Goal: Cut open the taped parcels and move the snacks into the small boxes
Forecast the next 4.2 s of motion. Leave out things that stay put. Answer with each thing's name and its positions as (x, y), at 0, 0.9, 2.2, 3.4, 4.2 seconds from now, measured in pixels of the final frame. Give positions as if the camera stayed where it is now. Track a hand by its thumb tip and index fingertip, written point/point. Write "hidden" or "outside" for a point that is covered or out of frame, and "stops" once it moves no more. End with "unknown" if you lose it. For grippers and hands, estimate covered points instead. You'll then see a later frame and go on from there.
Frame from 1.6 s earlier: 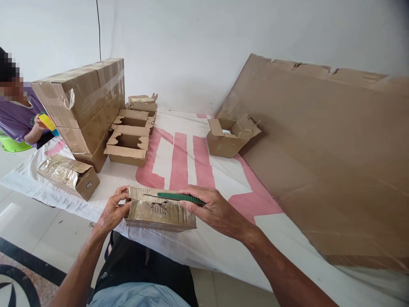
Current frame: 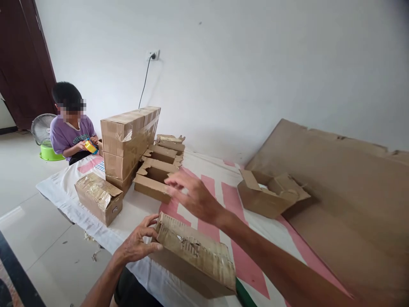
taped cardboard parcel with torn seam: (195, 254) (192, 260) (189, 255) (185, 262) (186, 263)
strip of clear tape: (127, 135) (121, 140) (187, 242) (165, 237) (165, 236)
left hand: (165, 250)/(159, 250) (167, 251)/(164, 250) (166, 236)/(165, 245) (168, 233)/(162, 245) (166, 234)/(166, 244)
right hand: (166, 187)/(166, 191) (122, 143)/(120, 148) (190, 248)/(200, 264) (169, 245)/(182, 254) (169, 240)/(180, 249)

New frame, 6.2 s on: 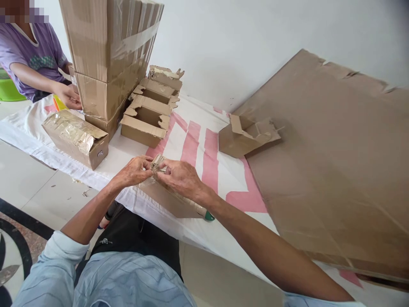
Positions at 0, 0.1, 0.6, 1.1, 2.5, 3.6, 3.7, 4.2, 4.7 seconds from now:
strip of clear tape: (155, 170) (155, 170) (150, 172) (151, 172) (146, 182) stops
left hand: (151, 173)/(148, 179) (150, 173)/(148, 179) (152, 173)/(150, 179) (158, 170)/(153, 176) (146, 185)/(144, 189) (149, 186)/(144, 191) (148, 185)/(143, 192) (149, 184)/(147, 191) (151, 181)/(145, 191)
right hand: (158, 171)/(159, 174) (157, 168)/(154, 167) (150, 177)/(144, 166) (154, 174)/(148, 166) (146, 173)/(151, 178) (149, 173)/(154, 174) (149, 173)/(153, 175) (149, 172)/(154, 175) (149, 175)/(152, 171)

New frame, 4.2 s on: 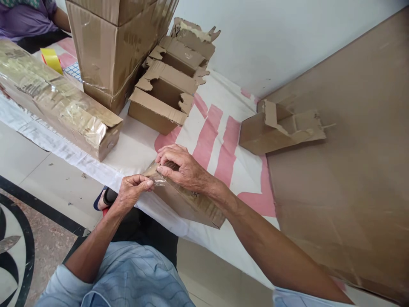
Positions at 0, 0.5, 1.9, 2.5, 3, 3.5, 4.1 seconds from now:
taped cardboard parcel with torn seam: (185, 198) (185, 197) (188, 197) (189, 188) (194, 186) (195, 183) (205, 183)
left hand: (157, 182)/(152, 187) (159, 177)/(150, 186) (161, 180)/(147, 171) (161, 183)/(167, 166) (156, 183)/(169, 169) (164, 174)/(166, 165) (171, 168)/(168, 150)
right hand: (159, 167)/(164, 171) (158, 170)/(163, 166) (156, 159)/(150, 159) (171, 191)/(180, 159) (176, 196)/(182, 162) (198, 196)/(205, 169) (247, 202)/(236, 195)

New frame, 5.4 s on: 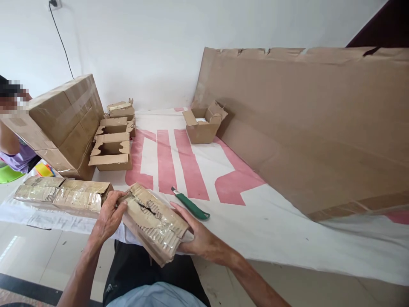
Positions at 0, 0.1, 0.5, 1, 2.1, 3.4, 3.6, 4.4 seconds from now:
taped cardboard parcel with torn seam: (153, 222) (152, 218) (156, 215) (159, 215) (155, 208) (161, 210) (160, 208) (155, 204)
green utility knife: (190, 205) (190, 205) (190, 205) (190, 205) (153, 194) (208, 194) (235, 176) (217, 205)
left hand: (125, 202)/(128, 198) (122, 204)/(125, 201) (121, 215)/(123, 218) (129, 220)/(135, 208) (132, 215)/(138, 203) (137, 218)/(143, 204) (140, 217)/(143, 197) (139, 227)/(137, 188)
right hand: (170, 247)/(168, 203) (175, 233)/(170, 196) (188, 209)/(185, 194) (192, 210)/(188, 213) (158, 194)/(160, 200) (219, 191)/(218, 195) (236, 183)/(223, 180) (164, 219)/(172, 219)

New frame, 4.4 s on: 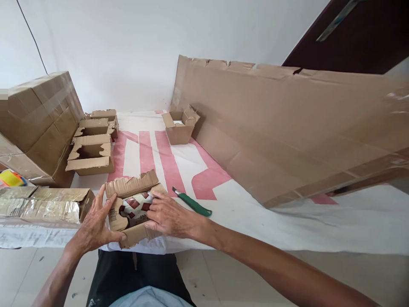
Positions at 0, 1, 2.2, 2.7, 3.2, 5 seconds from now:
taped cardboard parcel with torn seam: (136, 209) (142, 210) (152, 199) stops
white Super Meal snack packet: (137, 206) (137, 206) (170, 156) (174, 142) (159, 140) (125, 135)
small open cardboard box: (91, 155) (91, 155) (88, 158) (92, 141) (93, 136) (94, 129)
left hand: (121, 234)/(117, 194) (126, 242)/(120, 192) (101, 176)/(100, 172) (105, 153)/(103, 151) (113, 152)/(111, 149) (121, 142)/(115, 140)
right hand: (145, 224)/(153, 222) (157, 200)/(153, 199) (192, 143)/(191, 150) (192, 135)/(189, 140) (176, 131)/(172, 137) (131, 135)/(133, 127)

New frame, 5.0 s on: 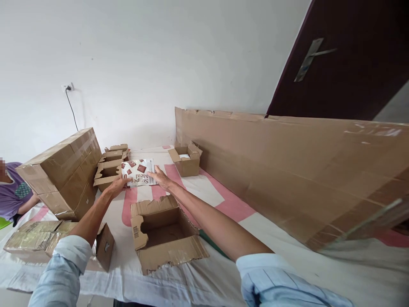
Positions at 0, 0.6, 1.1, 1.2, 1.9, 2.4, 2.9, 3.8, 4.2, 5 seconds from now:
taped cardboard parcel with torn seam: (166, 233) (166, 233) (167, 232) (167, 230) (136, 202) (108, 189) (112, 180) (110, 188) stops
green utility knife: (210, 240) (210, 240) (210, 240) (210, 240) (210, 240) (210, 240) (208, 235) (209, 244) (212, 247) (155, 218)
white Super Meal snack packet: (139, 172) (124, 182) (116, 189) (115, 187) (111, 184) hidden hidden hidden hidden hidden
taped cardboard parcel with round sticker: (93, 246) (93, 246) (93, 246) (93, 246) (93, 246) (93, 246) (93, 246) (104, 245) (130, 244) (140, 242)
left hand: (136, 178)/(131, 175) (116, 187)/(114, 179) (111, 185)/(110, 186) (111, 182)/(108, 182) (135, 223)/(139, 205) (107, 199)/(105, 195) (113, 189)/(112, 185) (116, 253)/(120, 220) (116, 229)/(115, 220) (116, 250)/(118, 241)
right hand: (144, 172)/(145, 165) (157, 190)/(150, 178) (176, 210)/(175, 201) (174, 209)/(174, 199) (146, 191)/(147, 185) (184, 217)/(182, 212) (212, 245)/(209, 237) (217, 252)/(216, 248) (221, 255)/(221, 251) (169, 223)/(168, 224)

